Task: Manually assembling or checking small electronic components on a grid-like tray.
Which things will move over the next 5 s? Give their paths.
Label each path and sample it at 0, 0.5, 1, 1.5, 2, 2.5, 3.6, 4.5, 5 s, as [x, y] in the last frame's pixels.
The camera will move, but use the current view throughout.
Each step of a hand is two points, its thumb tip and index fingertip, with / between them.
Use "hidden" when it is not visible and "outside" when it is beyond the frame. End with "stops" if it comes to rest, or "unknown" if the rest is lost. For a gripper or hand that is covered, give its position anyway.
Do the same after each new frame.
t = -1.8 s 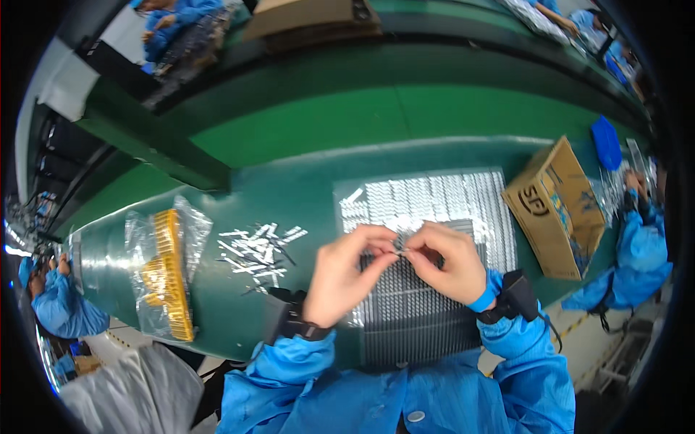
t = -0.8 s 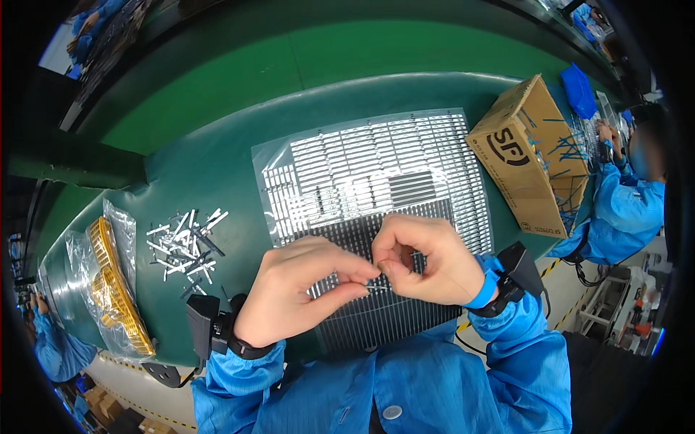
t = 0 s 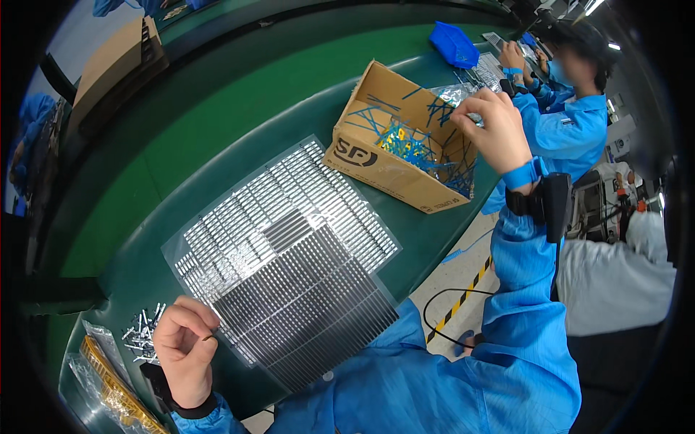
thin white component strip: [208, 336] [277, 310] [281, 289] [293, 236] [298, 239] [288, 237] [283, 235] stops
left hand: [216, 338]/[203, 334] [267, 326]/[252, 278] [269, 303]/[265, 269] [242, 264]/[235, 238] [242, 273]/[257, 251] [244, 278]/[261, 256] [247, 281]/[258, 258] [245, 278]/[256, 251] [246, 272]/[262, 246]
right hand: [459, 119]/[460, 117] [342, 249]/[345, 244] [295, 291]/[290, 277] [312, 231]/[311, 222] [312, 225]/[314, 220] [311, 229]/[311, 222] [295, 224]/[311, 219] [302, 224]/[305, 216] [309, 224]/[304, 213]

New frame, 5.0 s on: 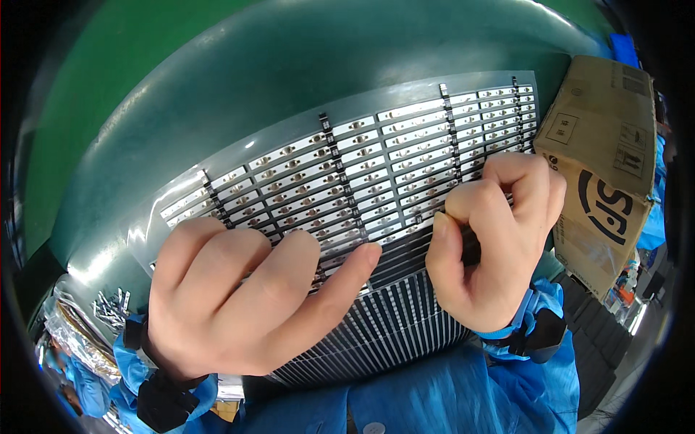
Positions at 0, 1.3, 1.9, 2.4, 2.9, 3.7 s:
dark striped grid sheet: [364, 304] [364, 304] [364, 304] [364, 304] [308, 312] [346, 279]
thin strip with dark blue backing: hidden hidden [188, 362] [210, 393] [176, 381] hidden
left hand: [299, 278]/[354, 256] [171, 356]/[158, 350] [202, 350]/[181, 346] [150, 396]/[140, 393] [189, 389]/[163, 382] [206, 352]/[179, 347]
right hand: [449, 226]/[456, 213] [395, 292]/[417, 242] [367, 326]/[391, 279] [271, 402]/[223, 394] [279, 370]/[207, 364] [353, 351]/[331, 310]

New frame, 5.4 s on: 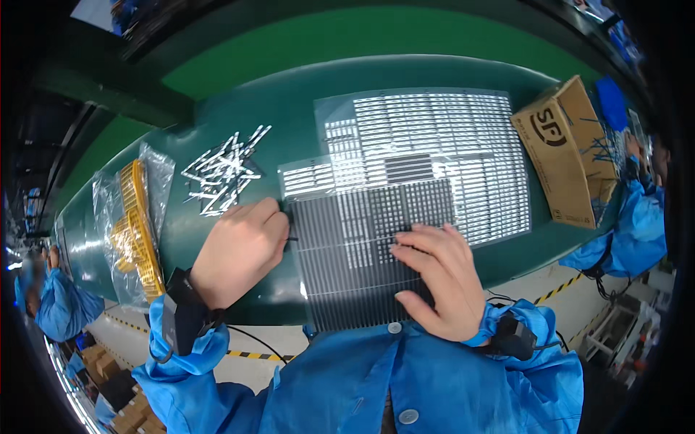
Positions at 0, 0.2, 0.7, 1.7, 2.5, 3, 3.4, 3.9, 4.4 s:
dark striped grid sheet: [371, 241] [384, 231] stops
thin white component strip: [290, 240] [297, 245] [405, 334] [450, 274] [449, 328] [440, 323] [407, 206] [395, 202] [406, 201]
blue backing film sliver: hidden hidden hidden hidden [442, 309] [490, 239] [604, 140] hidden hidden
left hand: [276, 241]/[276, 235] [280, 254]/[288, 246] [380, 334]/[404, 351] [415, 290]/[417, 281] [406, 323]/[433, 311] [418, 321]/[435, 314] [380, 215]/[386, 204] [372, 213]/[380, 172] [380, 222]/[385, 189]
right hand: [413, 290]/[410, 244] [404, 297]/[396, 261] [402, 333]/[396, 329] [462, 265]/[465, 260] [451, 313]/[449, 311] [508, 239]/[511, 232] [605, 152]/[605, 152] [574, 166]/[575, 168] [426, 216]/[431, 203]

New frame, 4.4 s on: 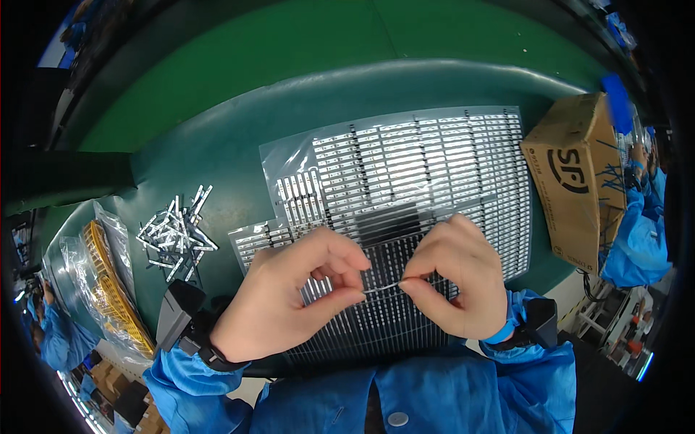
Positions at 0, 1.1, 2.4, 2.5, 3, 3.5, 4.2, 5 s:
thin white component strip: [382, 288] [396, 225] [396, 224] [394, 219] [393, 216] [390, 222] [396, 213] [383, 204]
left hand: [354, 299]/[357, 264] [320, 247]/[354, 237] [319, 252]/[353, 243] [319, 252]/[353, 243] [324, 249]/[354, 238] [328, 258]/[363, 245] [332, 263]/[372, 226] [333, 256]/[375, 216]
right hand: [408, 288]/[415, 279] [431, 237]/[438, 228] unknown

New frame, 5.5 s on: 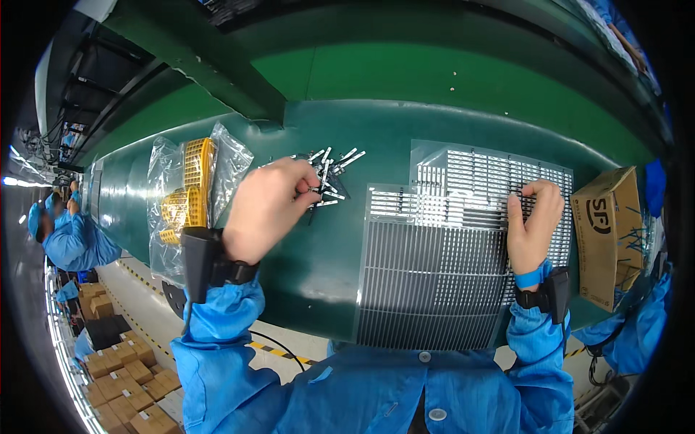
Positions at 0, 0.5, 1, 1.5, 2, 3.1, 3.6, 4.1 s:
clear sheet filled with white strips: [494, 190] [494, 190] [494, 190] [494, 190] [494, 190] [483, 236] [456, 200] [467, 208]
thin white component strip: [317, 190] [317, 189] [330, 160] [429, 273] [469, 299] [458, 275] [475, 249] [496, 303]
left hand: [308, 196]/[307, 181] [313, 190]/[310, 190] [318, 169]/[315, 155] [427, 265]/[446, 218] [453, 299]/[486, 260] [444, 276]/[462, 268] [464, 254]/[478, 235] [479, 304]/[507, 269]
right hand: [512, 199]/[525, 191] [508, 227]/[524, 216] [512, 234]/[522, 222] [475, 279]/[479, 269] [479, 303]/[487, 298] [525, 309]/[557, 268] [504, 279]/[530, 234] [507, 308]/[511, 301]

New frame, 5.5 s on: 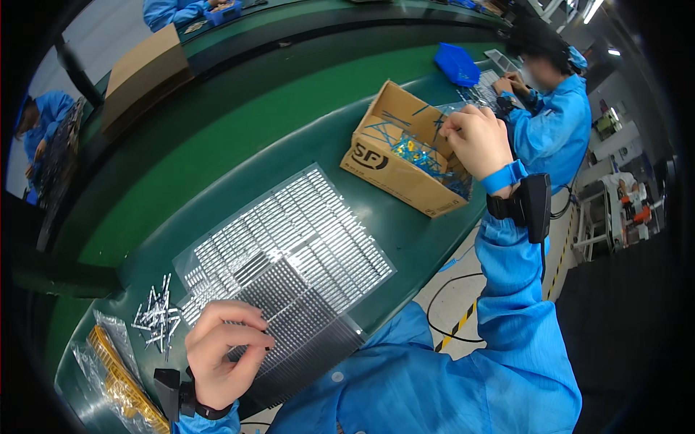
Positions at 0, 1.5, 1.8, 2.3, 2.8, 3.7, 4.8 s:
thin white component strip: [267, 347] hidden hidden hidden [276, 266] [267, 276] [268, 274]
left hand: [265, 343]/[266, 340] [249, 329]/[242, 289] [251, 326]/[246, 290] [262, 321]/[254, 286] [239, 310]/[235, 289] [235, 304]/[248, 290] [238, 307]/[249, 292]
right hand: [451, 132]/[450, 133] [250, 338]/[244, 316] [259, 334]/[261, 320] [274, 319]/[271, 309] [290, 255]/[295, 252] [283, 271]/[290, 264] [284, 266]/[292, 257]

